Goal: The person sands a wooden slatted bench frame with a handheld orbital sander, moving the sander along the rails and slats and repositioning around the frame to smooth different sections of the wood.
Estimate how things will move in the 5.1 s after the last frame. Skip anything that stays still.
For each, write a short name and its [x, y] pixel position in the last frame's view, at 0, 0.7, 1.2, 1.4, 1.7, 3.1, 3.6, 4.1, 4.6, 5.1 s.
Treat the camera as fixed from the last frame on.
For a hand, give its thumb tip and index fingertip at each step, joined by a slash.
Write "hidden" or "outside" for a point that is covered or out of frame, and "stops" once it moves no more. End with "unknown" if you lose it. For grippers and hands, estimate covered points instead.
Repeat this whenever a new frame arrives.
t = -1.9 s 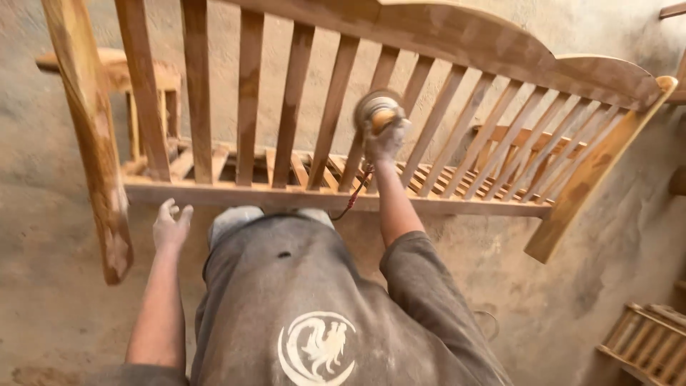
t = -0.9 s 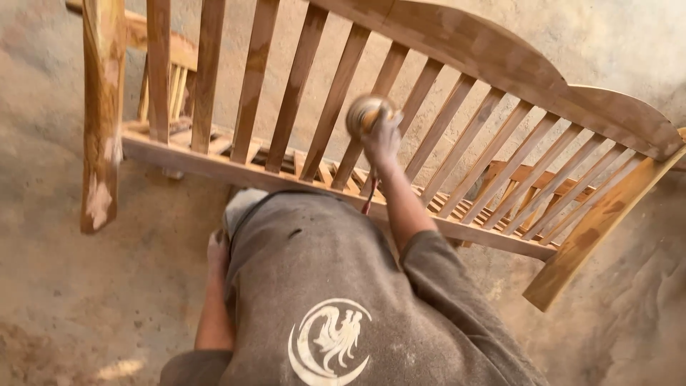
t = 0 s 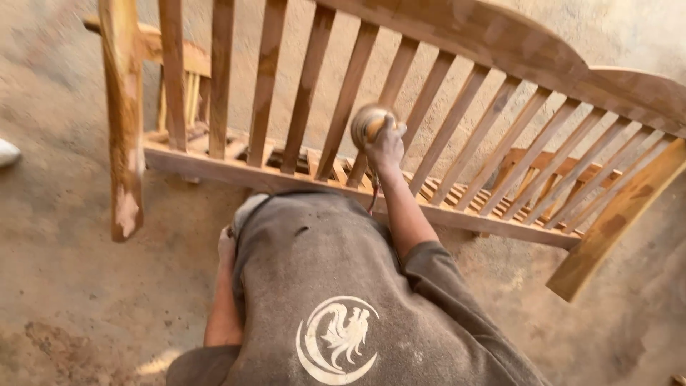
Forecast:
orange corded orbital sander: [374, 127] [379, 113] [371, 93] [391, 65] [374, 139] [376, 156] [374, 143] [377, 139] [400, 104] [364, 140]
left hand: [236, 218]/[232, 213] [219, 219]/[224, 215] [213, 214]/[204, 213] [214, 206]/[211, 206] [214, 216]/[209, 217] [220, 212]/[211, 211] [227, 219]/[220, 218] [220, 223]/[210, 218] [237, 263]/[226, 259] [261, 273]/[247, 262]
right hand: [368, 137]/[392, 108] [372, 126]/[397, 101] [368, 102]/[392, 78] [384, 77]/[410, 48] [367, 148]/[392, 127] [369, 164]/[386, 143] [369, 152]/[386, 133] [375, 138]/[386, 123] [396, 97]/[409, 72] [371, 148]/[364, 127]

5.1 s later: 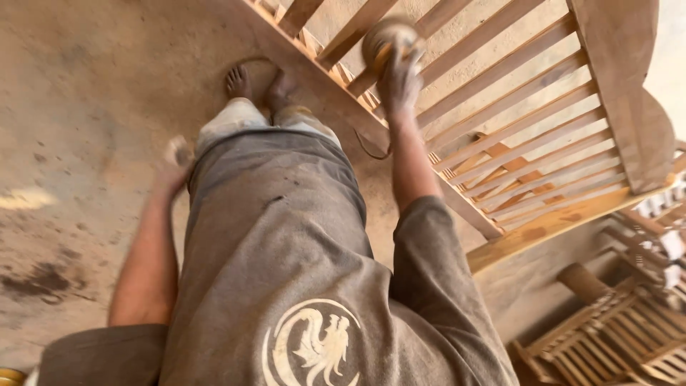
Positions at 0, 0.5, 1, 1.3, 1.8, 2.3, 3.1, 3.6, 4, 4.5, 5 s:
orange corded orbital sander: [390, 47] [454, 1] [404, 57] [416, 30] [399, 55] [384, 77] [402, 57] [387, 66] [376, 67] [387, 69] [407, 60]
left hand: [198, 151]/[183, 131] [189, 192]/[181, 196] [193, 173]/[178, 166] [338, 110]/[320, 84] [442, 68]/[390, 52] [421, 83]/[367, 78] [441, 64]/[392, 52] [424, 69]/[383, 53] [399, 73]/[371, 59] [416, 80]/[381, 62] [438, 77]/[405, 54]
right hand: [391, 61]/[400, 30] outside [403, 72]/[411, 45] [414, 46]/[425, 11] [408, 81]/[405, 48] [390, 100]/[385, 72] [409, 78]/[410, 45] [394, 86]/[391, 56] [381, 85]/[376, 60] [395, 89]/[391, 64] [411, 82]/[408, 56]

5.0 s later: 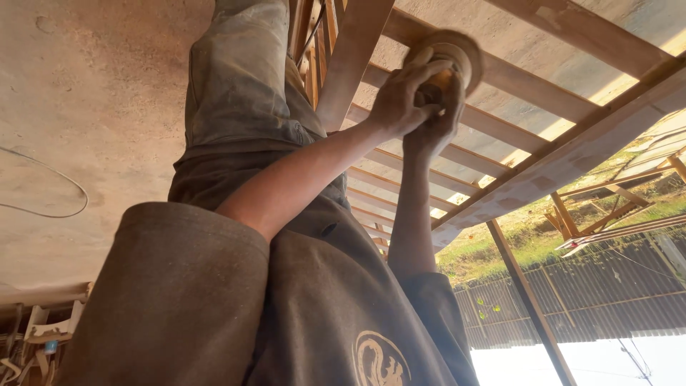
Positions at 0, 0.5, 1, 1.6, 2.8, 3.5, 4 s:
orange corded orbital sander: [444, 71] [488, 94] [430, 38] [508, 97] [527, 88] [437, 71] [480, 82]
left hand: [436, 113]/[446, 64] [482, 130]/[500, 88] [426, 70]/[422, 20] [506, 133]/[515, 89] [525, 128]/[542, 91] [427, 104]/[441, 69] [456, 110]/[479, 77]
right hand: [423, 92]/[456, 74] [493, 118]/[511, 99] [402, 52]/[443, 28] [492, 115]/[526, 101] [541, 115]/[553, 99] [417, 98]/[443, 80] [454, 98]/[498, 92]

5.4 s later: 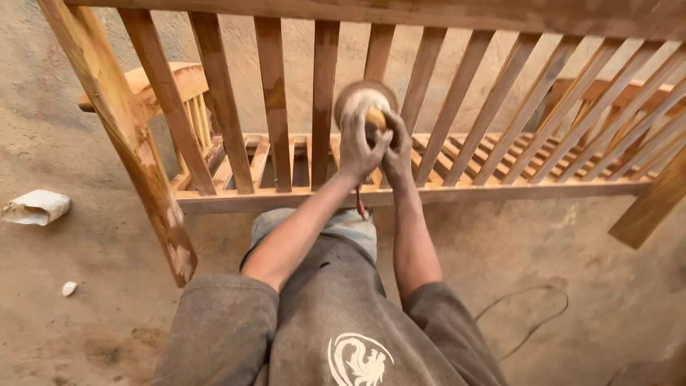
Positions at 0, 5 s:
orange corded orbital sander: [369, 113] [377, 125]
left hand: [390, 133]/[368, 101] [390, 113]/[383, 113]
right hand: [376, 133]/[384, 111] [388, 129]/[396, 118]

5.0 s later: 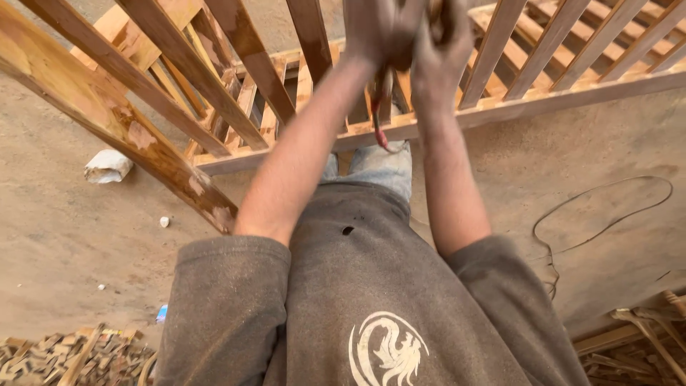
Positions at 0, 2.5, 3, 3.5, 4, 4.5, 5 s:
orange corded orbital sander: [402, 21] [382, 96] [382, 113] [372, 75] [346, 59] [362, 109] [367, 105]
right hand: [421, 23]/outside [403, 90]/[420, 72] [387, 135]/[405, 115] [367, 99]/[386, 79] [329, 94]/[349, 73] [350, 127]/[344, 115] [359, 134]/[360, 118]

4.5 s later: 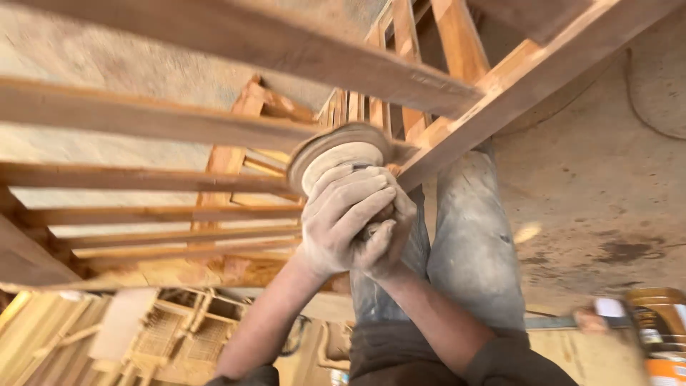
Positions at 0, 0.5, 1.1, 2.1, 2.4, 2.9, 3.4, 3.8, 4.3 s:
orange corded orbital sander: [346, 177] [341, 176] [285, 175] [377, 166] [349, 173] [367, 168] [240, 146] [382, 151] [63, 89]
left hand: [385, 219]/[382, 190] [382, 211]/[380, 187] [312, 210]/[306, 195] [423, 204]/[427, 197] [381, 207]/[380, 199] [395, 206]/[392, 198] [254, 180]/[248, 170] [439, 184]/[436, 153] outside/[19, 49]
right hand: [356, 201]/[351, 180] [362, 213]/[365, 178] [306, 221]/[312, 184] [399, 204]/[406, 180] [370, 205]/[379, 179] [390, 201]/[381, 185] [261, 196]/[270, 157] [437, 169]/[432, 140] [105, 40]/[128, 41]

